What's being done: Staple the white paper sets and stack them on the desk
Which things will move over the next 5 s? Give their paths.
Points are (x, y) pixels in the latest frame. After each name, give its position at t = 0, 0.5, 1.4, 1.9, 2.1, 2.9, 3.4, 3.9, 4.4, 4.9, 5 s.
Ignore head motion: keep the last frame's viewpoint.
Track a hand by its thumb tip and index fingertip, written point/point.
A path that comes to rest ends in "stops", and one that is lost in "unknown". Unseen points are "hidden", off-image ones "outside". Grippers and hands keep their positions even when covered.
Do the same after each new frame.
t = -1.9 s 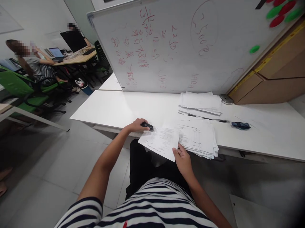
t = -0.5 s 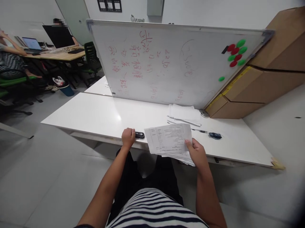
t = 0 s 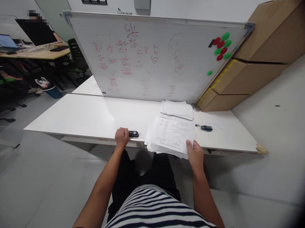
white paper set with small logo: (177, 109) (177, 109) (177, 109) (178, 110) (179, 109) (185, 104) (166, 130) (168, 139) (165, 138) (163, 140) (163, 141)
left hand: (126, 130)/(127, 134) (126, 129)/(126, 134) (126, 130)/(127, 134) (126, 129)/(126, 134) (126, 129)/(127, 134) (129, 130)/(125, 124) (149, 134)/(149, 134) (156, 137)/(154, 132) (153, 140)/(153, 138) (150, 141)/(149, 137) (149, 141)/(149, 138)
right hand: (187, 140)/(184, 141) (177, 128)/(181, 120) (171, 112)/(172, 107) (170, 114)/(170, 111) (170, 113)/(170, 112) (204, 119)/(195, 121) (185, 143)/(182, 138) (181, 140)/(181, 136) (179, 145)/(177, 143) (178, 146)/(176, 144) (178, 147)/(176, 146)

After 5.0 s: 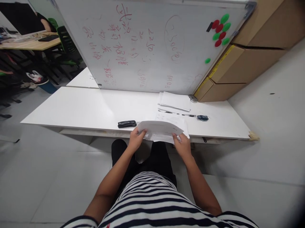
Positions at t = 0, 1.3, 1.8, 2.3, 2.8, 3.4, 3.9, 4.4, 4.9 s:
white paper set with small logo: (160, 129) (145, 137) (145, 138) (146, 135) (162, 132) (161, 131) (169, 125) (166, 127) (166, 127)
left hand: (146, 129)/(146, 127) (134, 127)/(132, 125) (134, 126)/(133, 123) (135, 128)/(134, 126) (136, 126)/(133, 124) (135, 125)/(133, 124) (136, 124)/(132, 123) (134, 121)/(130, 119) (134, 122)/(129, 120)
right hand: (174, 134)/(172, 134) (156, 142)/(154, 139) (155, 142)/(153, 138) (158, 138)/(155, 135) (176, 137)/(174, 134) (175, 135)/(173, 132) (179, 128)/(179, 126) (174, 106)/(176, 100) (172, 105)/(170, 105)

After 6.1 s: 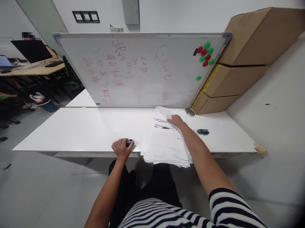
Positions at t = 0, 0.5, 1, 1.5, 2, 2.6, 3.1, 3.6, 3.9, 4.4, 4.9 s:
blank white paper set: (168, 115) (169, 114) (169, 114) (169, 114) (167, 115) (170, 110) (152, 176) (174, 177) (169, 164) (165, 145) (145, 149)
left hand: (132, 142)/(128, 140) (132, 141)/(128, 140) (131, 142)/(128, 140) (132, 142)/(128, 140) (132, 142)/(128, 140) (131, 142)/(128, 140) (136, 144)/(137, 139) (152, 143)/(151, 136) (155, 139)/(152, 135) (158, 140)/(156, 135) (149, 143)/(149, 135)

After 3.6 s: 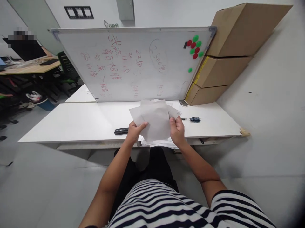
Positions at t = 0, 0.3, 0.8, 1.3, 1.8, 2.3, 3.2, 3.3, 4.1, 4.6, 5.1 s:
black stapler: (122, 131) (122, 131) (122, 131) (122, 131) (125, 130) (126, 134) (127, 133) (128, 134) (129, 130) stops
blank white paper set: (155, 120) (155, 119) (155, 119) (148, 117) (152, 136) (142, 143) (142, 141) (143, 142) (161, 130) (164, 128) (160, 131)
left hand: (147, 123)/(146, 120) (149, 121)/(147, 119) (153, 124)/(151, 121) (144, 124)/(145, 119) (127, 132)/(125, 129) (126, 131)/(127, 132) (124, 124)/(124, 120) (126, 128)/(127, 127) (127, 128)/(125, 131) stops
right hand: (170, 119)/(167, 115) (163, 123)/(171, 111) (162, 126)/(164, 122) (158, 133)/(159, 130) (162, 140)/(161, 139) (152, 144)/(150, 143) (149, 142)/(148, 139) (150, 141)/(148, 138) (171, 132)/(172, 136) (173, 130)/(176, 127) (164, 131)/(172, 123)

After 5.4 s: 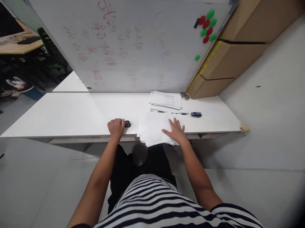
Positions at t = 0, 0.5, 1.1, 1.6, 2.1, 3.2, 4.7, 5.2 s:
black stapler: (126, 124) (122, 126) (122, 126) (122, 126) (126, 123) (126, 124) (116, 128) (116, 128)
blank white paper set: (160, 129) (164, 132) (163, 130) (162, 130) (171, 130) stops
white paper set with printed table: (166, 99) (166, 99) (166, 99) (166, 99) (166, 99) (165, 101) (157, 118) (153, 119)
left hand: (124, 122)/(124, 123) (147, 126)/(140, 122) (148, 128)/(141, 122) (144, 123)/(138, 119) (123, 120)/(122, 122) (123, 121)/(122, 125) (138, 121)/(137, 117) (136, 121)/(134, 124)
right hand: (163, 130)/(170, 120) (175, 125)/(182, 121) (172, 130)/(179, 123) (171, 126)/(179, 118) (164, 106)/(164, 104) (163, 106)/(165, 106) (170, 120)/(167, 124) (165, 121)/(163, 121)

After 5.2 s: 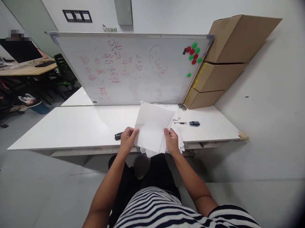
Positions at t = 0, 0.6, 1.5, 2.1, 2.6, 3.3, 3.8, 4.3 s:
black stapler: (119, 136) (119, 136) (119, 136) (119, 136) (125, 136) (126, 138) (124, 139) (127, 138)
white paper set with printed table: (153, 127) (152, 137) (150, 127) (154, 129) (150, 143) (141, 147) (141, 147) (154, 134)
left hand: (138, 130)/(136, 133) (146, 133)/(142, 129) (145, 133)/(142, 130) (144, 132)/(141, 129) (122, 129)/(125, 135) (131, 127)/(130, 125) (121, 126)/(124, 126) (124, 132)/(124, 137)
right hand: (165, 129)/(162, 130) (159, 134)/(162, 128) (158, 136)/(158, 130) (162, 143)/(160, 142) (164, 146)/(162, 144) (154, 149)/(153, 146) (153, 148)/(152, 145) (167, 134)/(166, 134)

